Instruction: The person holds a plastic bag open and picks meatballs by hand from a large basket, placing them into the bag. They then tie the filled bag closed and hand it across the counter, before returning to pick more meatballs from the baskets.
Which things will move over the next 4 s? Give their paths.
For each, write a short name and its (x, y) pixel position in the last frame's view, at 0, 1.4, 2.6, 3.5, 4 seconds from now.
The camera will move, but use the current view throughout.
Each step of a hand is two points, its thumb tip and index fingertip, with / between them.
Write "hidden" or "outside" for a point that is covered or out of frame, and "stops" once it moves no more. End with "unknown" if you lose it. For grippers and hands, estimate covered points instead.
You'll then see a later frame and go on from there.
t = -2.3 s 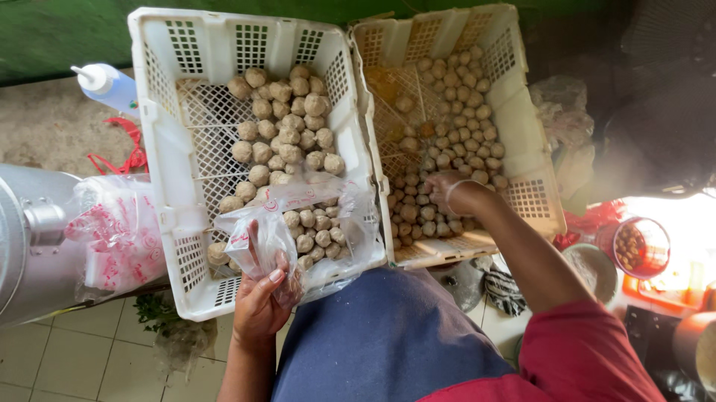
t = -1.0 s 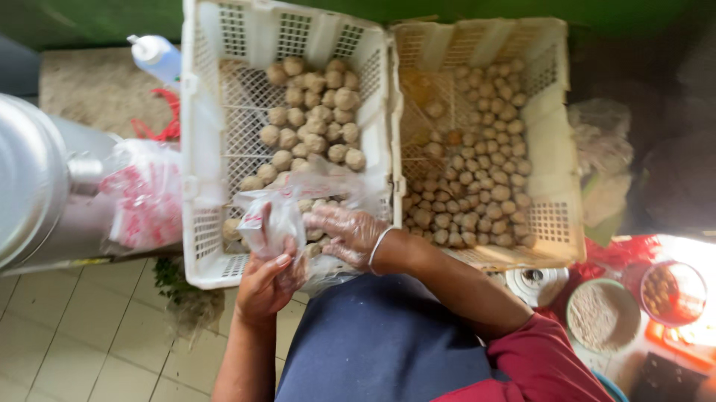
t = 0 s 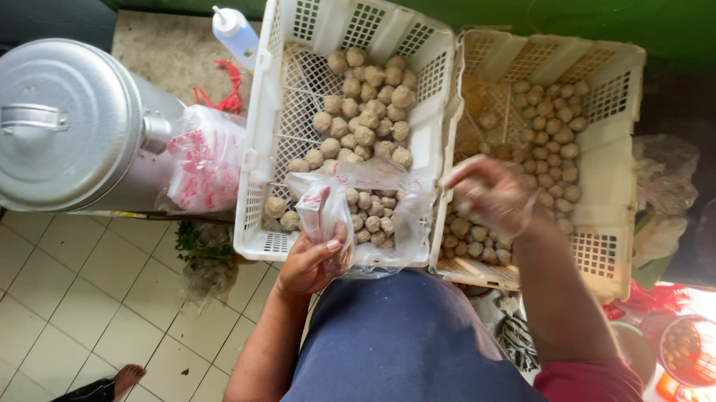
left hand: (336, 247)/(328, 190) (318, 227)/(332, 196) (310, 225)/(324, 195) (323, 222)/(340, 191) (310, 228)/(328, 198)
right hand: (455, 184)/(450, 179) (482, 187)/(487, 178) (472, 191)/(475, 186) (450, 187)/(447, 177) (429, 235)/(412, 223)

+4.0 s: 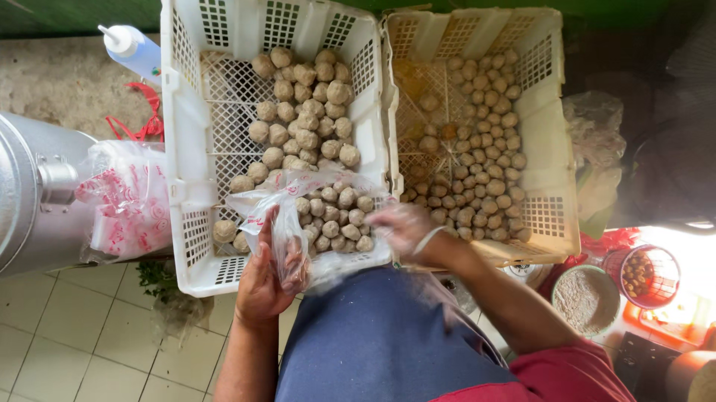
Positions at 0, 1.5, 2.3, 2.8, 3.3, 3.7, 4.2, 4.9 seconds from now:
left hand: (258, 246)/(274, 209) (270, 235)/(284, 200) (260, 239)/(274, 203) (254, 244)/(266, 206) (254, 244)/(268, 207) (259, 242)/(274, 205) (257, 249)/(272, 213) (261, 242)/(274, 207)
right hand: (387, 226)/(368, 217) (410, 191)/(413, 181) (347, 220)/(338, 207) (428, 162)/(429, 156) (396, 161)/(388, 145) (412, 170)/(413, 164) (398, 164)/(388, 152) (450, 148)/(454, 134)

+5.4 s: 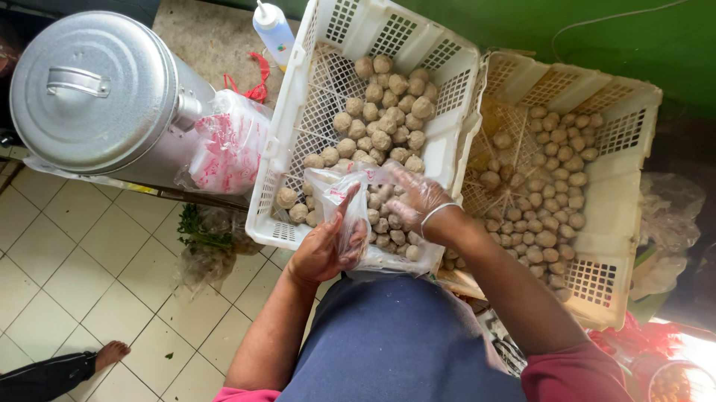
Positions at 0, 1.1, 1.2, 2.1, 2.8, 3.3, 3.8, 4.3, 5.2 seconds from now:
clear plastic bag of meatballs: (367, 212) (369, 221) (369, 221) (381, 221) (373, 219) (379, 221) (377, 223) (382, 221) (375, 214)
left hand: (334, 214)/(358, 187) (312, 226)/(330, 200) (312, 225)/(331, 199) (324, 220)/(344, 194) (321, 222)/(341, 196) (320, 223)/(338, 196) (316, 222)/(333, 195) (324, 220)/(344, 194) (349, 206)/(358, 197)
right hand: (393, 207)/(393, 180) (532, 209)/(529, 199) (533, 208)/(518, 186) (507, 172)/(505, 166) (435, 209)/(429, 197) (496, 186)/(498, 178) (484, 156)/(483, 157) (478, 164)/(473, 155) outside

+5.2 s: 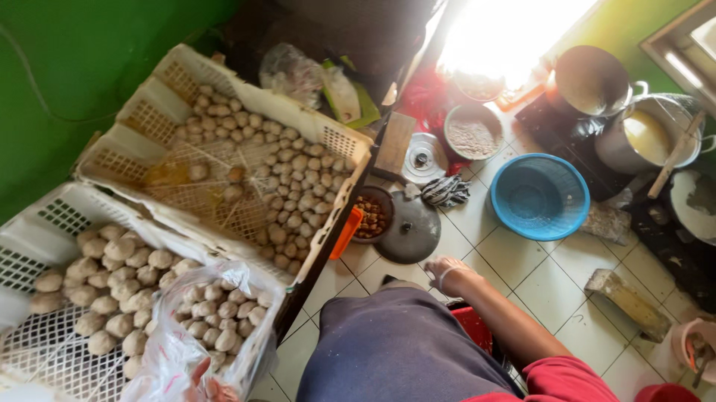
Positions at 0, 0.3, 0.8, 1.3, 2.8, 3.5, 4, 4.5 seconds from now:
clear plastic bag of meatballs: (213, 326) (184, 308) hidden hidden (153, 348) (173, 354) (186, 341) (183, 336)
small meatball: hidden hidden hidden (561, 271) (274, 158) hidden hidden hidden
left hand: (186, 360)/(188, 342) (299, 290)/(299, 263) unknown
right hand: (429, 284)/(425, 268) (444, 283)/(444, 271) (475, 288)/(480, 284) (524, 283)/(545, 269) (272, 174)/(268, 168) (316, 163)/(313, 160) (255, 241)/(241, 230) (301, 152)/(285, 151)

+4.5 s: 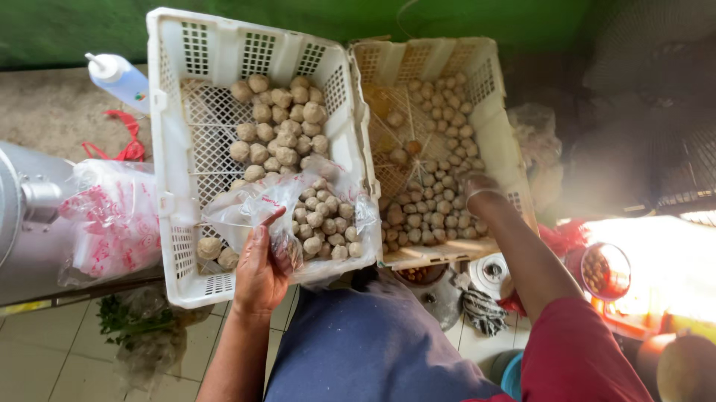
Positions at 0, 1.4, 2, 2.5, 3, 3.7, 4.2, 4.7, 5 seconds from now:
left hand: (260, 226)/(280, 210) (285, 254)/(248, 212) (288, 256)/(254, 214) (292, 250)/(259, 207) (286, 256)/(250, 214) (284, 255)/(247, 213) (296, 253)/(266, 208) (298, 249)/(267, 204) (298, 249)/(268, 203)
right hand: (471, 191)/(460, 177) (422, 193)/(418, 182) (434, 170)/(433, 162) (378, 202)/(366, 186) (422, 162)/(420, 156) (333, 221)/(317, 198) (439, 173)/(439, 164) (438, 181)/(433, 171) (426, 170)/(422, 163)

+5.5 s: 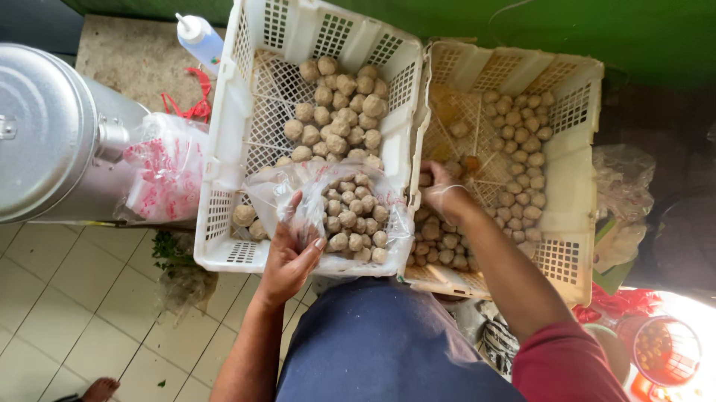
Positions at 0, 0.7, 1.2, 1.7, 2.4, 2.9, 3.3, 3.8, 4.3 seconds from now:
left hand: (322, 243)/(299, 192) (316, 252)/(289, 199) (326, 247)/(303, 194) (338, 243)/(320, 188) (322, 256)/(297, 203) (314, 252)/(285, 201) (322, 245)/(299, 193) (330, 246)/(312, 192) (333, 247)/(316, 189)
right hand: (412, 189)/(415, 167) (466, 173)/(463, 169) (511, 197)/(505, 179) (511, 154)/(510, 142) (532, 185)/(536, 176) (504, 210)/(500, 198) (429, 203)/(423, 178) (486, 211)/(492, 206) (447, 188)/(440, 188)

